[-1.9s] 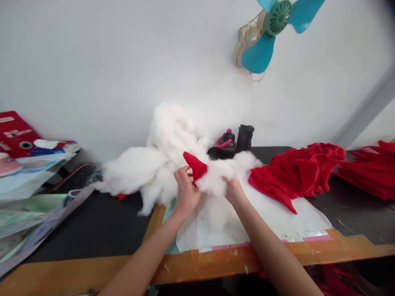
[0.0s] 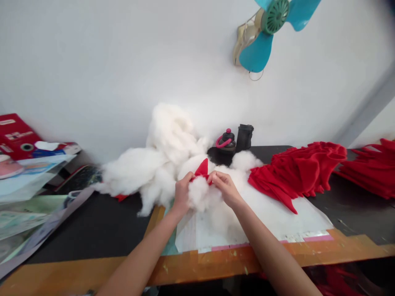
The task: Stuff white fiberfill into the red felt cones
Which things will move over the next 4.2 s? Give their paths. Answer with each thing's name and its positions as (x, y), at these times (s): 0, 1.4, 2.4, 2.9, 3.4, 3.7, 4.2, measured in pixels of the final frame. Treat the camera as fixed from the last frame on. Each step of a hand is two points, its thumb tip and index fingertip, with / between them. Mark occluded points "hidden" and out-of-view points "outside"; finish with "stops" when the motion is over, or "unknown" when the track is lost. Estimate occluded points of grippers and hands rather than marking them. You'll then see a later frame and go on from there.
red felt cone: (202, 170) (202, 177) (199, 170) (208, 170) (209, 169) (217, 175) (205, 180)
wad of white fiberfill: (199, 192) (207, 196) (200, 189) (210, 188) (213, 184) (218, 193) hidden
left hand: (196, 184)/(195, 187) (200, 189)/(201, 190) (199, 187)/(198, 185) (209, 188)/(207, 184) (209, 189)/(209, 188) (214, 193)/(211, 198) (203, 189)/(201, 184)
right hand: (209, 180)/(208, 183) (209, 185)/(213, 181) (206, 189)/(211, 177) (214, 182)/(221, 183) (213, 184)/(214, 171) (219, 181)/(221, 175) (211, 188)/(208, 177)

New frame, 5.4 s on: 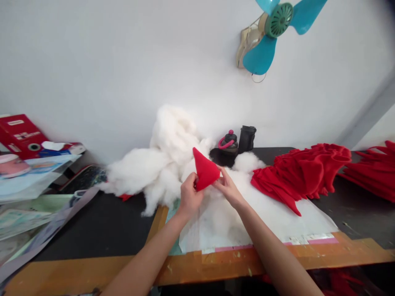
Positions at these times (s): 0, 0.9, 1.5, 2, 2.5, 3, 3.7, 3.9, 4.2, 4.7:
red felt cone: (206, 171) (210, 171) (212, 178) (209, 177) (211, 178) (212, 172) (205, 168) (209, 169) (210, 172) (212, 172)
left hand: (203, 185)/(199, 186) (210, 187)/(205, 186) (207, 196)/(202, 197) (206, 195)/(200, 195) (203, 196)/(202, 201) (204, 189)/(202, 186) (202, 178)/(199, 182) (207, 180)/(203, 184) (206, 183)/(200, 182) (204, 182)/(204, 183)
right hand: (211, 183)/(211, 170) (216, 181)/(221, 171) (222, 184)/(216, 172) (220, 177)/(221, 175) (220, 180)/(222, 177) (220, 180)/(224, 173) (211, 184)/(217, 168) (213, 182)/(219, 172) (214, 182)/(220, 177) (212, 179)/(214, 171)

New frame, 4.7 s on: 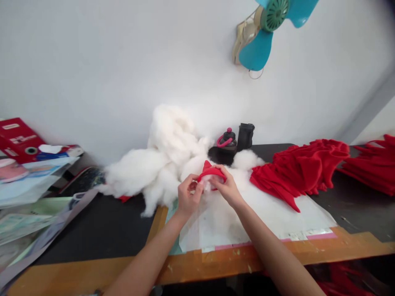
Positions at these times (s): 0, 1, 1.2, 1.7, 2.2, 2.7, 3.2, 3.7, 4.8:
red felt cone: (210, 171) (209, 174) (213, 170) (209, 171) (214, 180) (212, 180) (210, 178) (215, 179) (207, 187)
left hand: (202, 182)/(202, 183) (211, 190)/(208, 183) (213, 188)/(212, 194) (206, 183)/(204, 179) (205, 193)/(204, 190) (203, 191)/(200, 197) (204, 189)/(202, 191) (205, 188)/(202, 195) (219, 194)/(205, 177)
right hand: (210, 179)/(212, 170) (216, 185)/(219, 175) (217, 180)/(222, 174) (214, 185)/(213, 168) (219, 184)/(221, 179) (218, 184)/(218, 176) (215, 185)/(219, 186) (218, 173)/(218, 165) (206, 182)/(207, 176)

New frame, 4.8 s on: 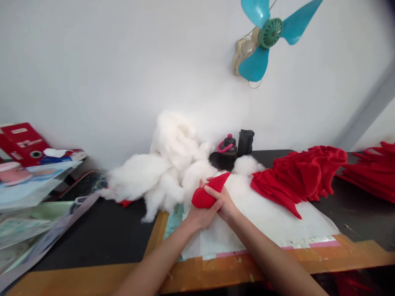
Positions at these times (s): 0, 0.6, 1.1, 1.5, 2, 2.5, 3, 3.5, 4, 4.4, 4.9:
red felt cone: (209, 192) (210, 188) (215, 188) (218, 184) (217, 182) (215, 187) (209, 193) (215, 192) (214, 188) (221, 182) (219, 180)
left hand: (220, 199)/(206, 182) (221, 206)/(217, 190) (224, 199)/(220, 196) (208, 183)/(215, 180) (214, 192)/(209, 185) (223, 200)/(223, 184) (218, 208)/(219, 193) (219, 200)/(219, 208) (216, 190)/(217, 197) (217, 188)/(215, 191) (215, 194)/(205, 188)
right hand: (208, 187)/(209, 181) (205, 189)/(206, 189) (220, 175)/(220, 177) (221, 178)/(220, 171) (229, 170)/(227, 170) (226, 174)/(216, 176) (207, 188)/(204, 188) (214, 185)/(212, 183) (220, 179)/(214, 175) (234, 168)/(226, 172) (233, 169)/(225, 168)

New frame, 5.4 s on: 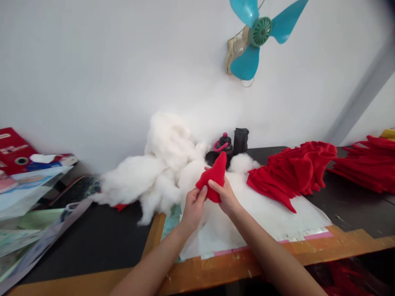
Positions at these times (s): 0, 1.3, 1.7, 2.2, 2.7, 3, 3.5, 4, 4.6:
red felt cone: (214, 178) (224, 201) (280, 209) hidden hidden hidden hidden hidden hidden
red felt cone: hidden hidden hidden hidden (262, 178) (260, 176) (264, 162) (206, 176) (200, 176)
wad of white fiberfill: hidden (226, 203) (276, 218) hidden hidden hidden hidden hidden hidden
small white fiberfill tuft: hidden hidden hidden hidden (224, 201) (222, 203) (203, 186) (208, 196) (213, 200)
left hand: (206, 186)/(212, 187) (221, 203)/(212, 209) (231, 215)/(227, 210) (231, 226)/(232, 209) (216, 209)/(222, 200) (212, 208)/(221, 202) (205, 183)/(202, 185) (209, 197)/(211, 195) (211, 197)/(213, 195)
right hand: (209, 181)/(210, 171) (230, 203)/(234, 193) (298, 221)/(301, 217) outside (268, 182)/(268, 180) (262, 172)/(263, 172) (269, 162)/(271, 155) (214, 179)/(215, 173) (211, 188)/(211, 185)

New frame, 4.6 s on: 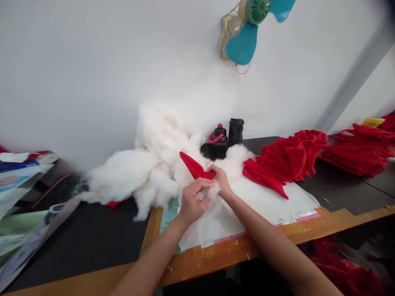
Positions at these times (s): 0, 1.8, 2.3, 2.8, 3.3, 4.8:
red felt cone: (196, 169) (202, 170) (192, 177) (201, 175) stops
left hand: (209, 189)/(211, 186) (199, 185)/(201, 191) (195, 180)/(196, 177) (205, 186)/(211, 181) (202, 183)/(206, 179) (207, 187)/(209, 177)
right hand: (207, 179)/(207, 176) (203, 181)/(197, 178) (201, 177)/(202, 175) (208, 176)/(202, 175) (201, 183)/(202, 185) (213, 180)/(208, 179)

